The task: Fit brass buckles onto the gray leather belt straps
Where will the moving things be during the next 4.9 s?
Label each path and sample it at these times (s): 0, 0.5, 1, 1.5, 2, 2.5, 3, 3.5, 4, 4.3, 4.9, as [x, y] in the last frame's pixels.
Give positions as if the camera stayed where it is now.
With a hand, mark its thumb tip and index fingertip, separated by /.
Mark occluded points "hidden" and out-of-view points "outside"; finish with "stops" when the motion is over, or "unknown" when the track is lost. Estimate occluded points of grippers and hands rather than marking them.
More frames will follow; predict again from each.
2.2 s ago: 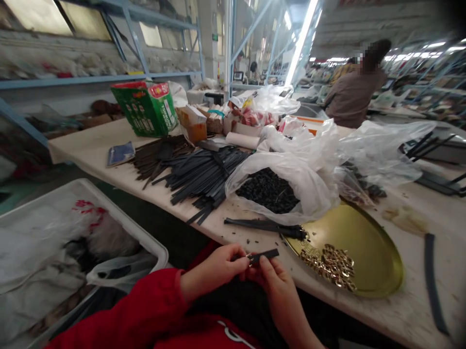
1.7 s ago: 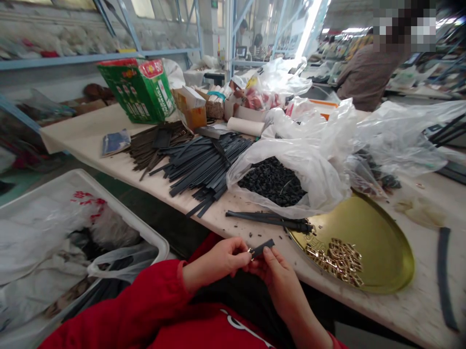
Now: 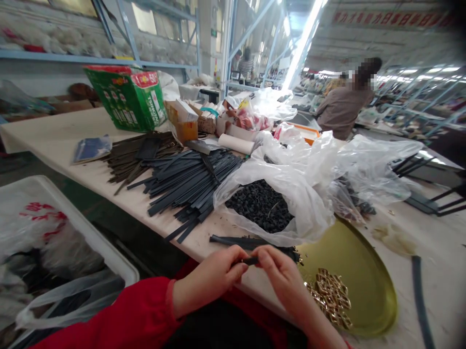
gray leather strap: [249, 261] [238, 218] [208, 272] [206, 322] [211, 318] [215, 310] [225, 333] outside [222, 338] [223, 336] outside
brass buckle: hidden hidden hidden hidden hidden hidden [235, 290] [238, 296] [246, 311] [251, 312] hidden
small dark keeper loop: hidden [268, 202] [248, 248] [250, 262] [246, 269] [244, 275] [250, 282] [245, 308] [239, 318] [238, 319] hidden
left hand: [245, 263]/[247, 262] [239, 239]/[239, 242] [238, 254]/[241, 259] [237, 268]/[241, 273] [236, 277]/[242, 286] [234, 281]/[233, 295] [236, 302]/[247, 298] [236, 305]/[244, 290] [233, 321]/[227, 308] [230, 336]/[241, 331] outside
right hand: [261, 247]/[255, 255] [266, 205]/[264, 206] [252, 247]/[253, 255] [254, 264]/[256, 258] [250, 272]/[248, 264] [247, 277]/[247, 269] [250, 285]/[249, 277] [251, 300]/[241, 298] [244, 319]/[252, 321] [242, 312]/[244, 307] outside

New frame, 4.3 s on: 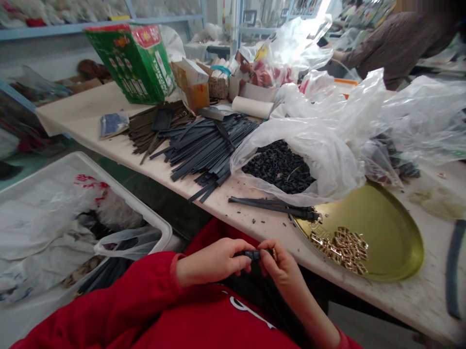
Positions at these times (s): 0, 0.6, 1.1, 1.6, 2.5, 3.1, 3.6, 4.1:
gray leather strap: [246, 254] [237, 286] [237, 296] [241, 298] [248, 281] [279, 198] [253, 209] [253, 209]
brass buckle: [268, 252] hidden hidden hidden hidden [313, 214] [315, 218] hidden
left hand: [250, 265]/[259, 263] [238, 292]/[249, 278] [234, 303]/[248, 280] [241, 303]/[239, 320] [246, 290]/[240, 296] [261, 191]/[256, 192] [216, 167]/[216, 168] [244, 187]/[242, 194]
right hand: [259, 251]/[260, 250] [249, 287]/[246, 288] [245, 295]/[243, 287] [249, 293]/[244, 283] [246, 288]/[240, 265] [311, 212]/[312, 209] [317, 220]/[323, 213] [291, 180]/[289, 180]

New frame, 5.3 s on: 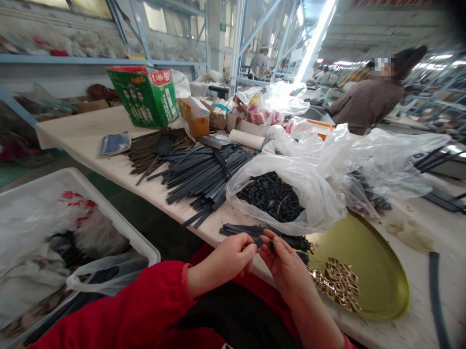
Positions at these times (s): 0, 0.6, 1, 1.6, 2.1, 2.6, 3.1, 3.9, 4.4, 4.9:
gray leather strap: [257, 243] [256, 251] [258, 253] [261, 258] [262, 267] [263, 275] [265, 256] [268, 257] [255, 257] [257, 259]
brass buckle: hidden hidden hidden hidden hidden hidden [321, 262] [281, 267] [263, 268] [267, 267]
small dark keeper loop: [272, 245] [266, 248] [266, 251] [268, 256] [267, 266] [262, 276] hidden hidden hidden hidden
left hand: [256, 247]/[257, 255] [259, 255]/[263, 260] [261, 255]/[266, 263] [262, 261]/[261, 271] [262, 270]/[258, 279] [258, 280]/[255, 295] [268, 261]/[266, 270] [276, 264]/[275, 269] [260, 267]/[261, 270] [262, 266]/[256, 278]
right hand: [273, 237]/[267, 232] [272, 242]/[266, 234] [273, 251]/[267, 242] [272, 256]/[275, 255] [269, 270]/[270, 266] [269, 279]/[268, 275] [318, 261]/[315, 264] [283, 262]/[279, 258] [262, 272]/[258, 278] [265, 272]/[266, 262]

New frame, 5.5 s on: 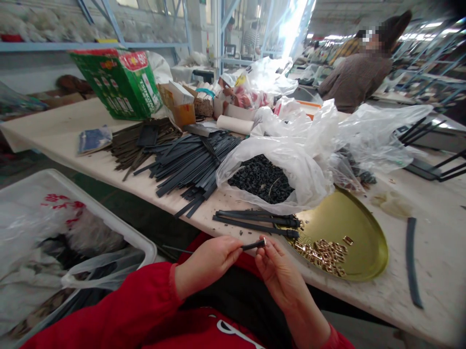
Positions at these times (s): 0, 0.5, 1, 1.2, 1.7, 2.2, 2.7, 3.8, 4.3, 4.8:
gray leather strap: [245, 247] [245, 259] [252, 255] [253, 255] [257, 225] [240, 217] [240, 221] [246, 246] [250, 247] [241, 255]
brass buckle: [262, 240] [251, 255] [246, 258] [246, 254] hidden hidden hidden [249, 246] [249, 242] [254, 256]
small dark keeper loop: hidden hidden hidden hidden hidden [268, 193] [258, 214] [256, 247] [255, 250] [251, 263]
left hand: [242, 250]/[244, 257] [252, 267]/[249, 264] [246, 266]/[245, 266] [247, 260]/[244, 262] [254, 227]/[256, 224] [247, 213]/[248, 216] [246, 222]/[246, 227] [248, 249]/[251, 241] [251, 249]/[255, 242] [251, 258]/[244, 251]
right hand: [264, 243]/[265, 238] [251, 256]/[251, 257] [253, 253]/[251, 260] [255, 254]/[254, 260] [270, 209]/[263, 222] [270, 194]/[267, 194] [258, 215]/[259, 221] [259, 246]/[254, 244] [258, 245]/[251, 243] [253, 262]/[255, 259]

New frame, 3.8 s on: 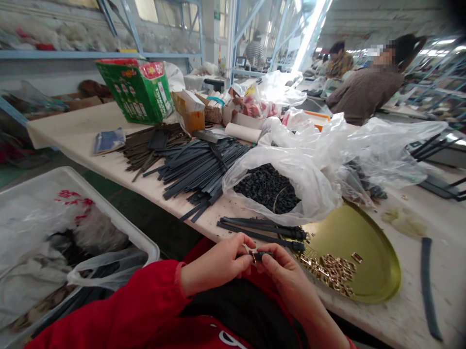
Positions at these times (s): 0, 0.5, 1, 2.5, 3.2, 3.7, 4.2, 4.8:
gray leather strap: [250, 255] [255, 256] [245, 264] [245, 309] [255, 293] [278, 266] [271, 246] [265, 227]
brass buckle: [254, 256] [255, 251] [259, 266] hidden hidden hidden hidden hidden
small dark keeper loop: [261, 257] [260, 260] [256, 273] hidden hidden hidden hidden hidden
left hand: [253, 258]/[256, 250] [256, 258]/[261, 252] [256, 268]/[248, 260] [239, 319]/[252, 322] [258, 304]/[249, 312] [282, 274]/[267, 279] [225, 192]/[221, 192] [190, 165]/[190, 165]
right hand: [265, 257]/[259, 254] [263, 256]/[256, 252] [258, 273]/[260, 270] [251, 310]/[251, 316] [262, 295]/[256, 290] unknown

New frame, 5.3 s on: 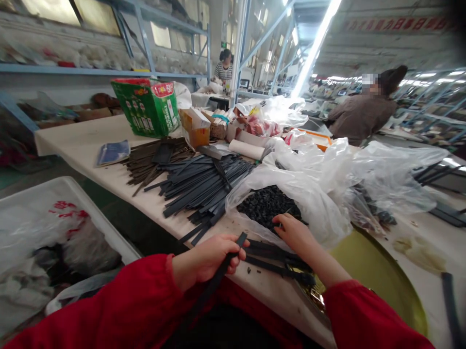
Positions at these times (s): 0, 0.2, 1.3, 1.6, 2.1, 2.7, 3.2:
gray leather strap: [215, 281] [225, 273] [254, 269] [256, 288] [248, 306] [231, 330] [238, 335]
small dark keeper loop: hidden [270, 222] [260, 269] [261, 288] [292, 292] [301, 287] [298, 284]
left hand: [242, 251]/[249, 243] [246, 250]/[254, 244] [255, 269]/[253, 283] [259, 296]/[258, 315] [247, 317]/[256, 318] [243, 333]/[256, 327] [250, 340]/[259, 338]
right hand: [277, 226]/[273, 223] [270, 224]/[268, 222] [263, 265]/[259, 268] [261, 291]/[259, 290] [289, 286]/[289, 296] [301, 277]/[303, 289] [299, 276]/[295, 279]

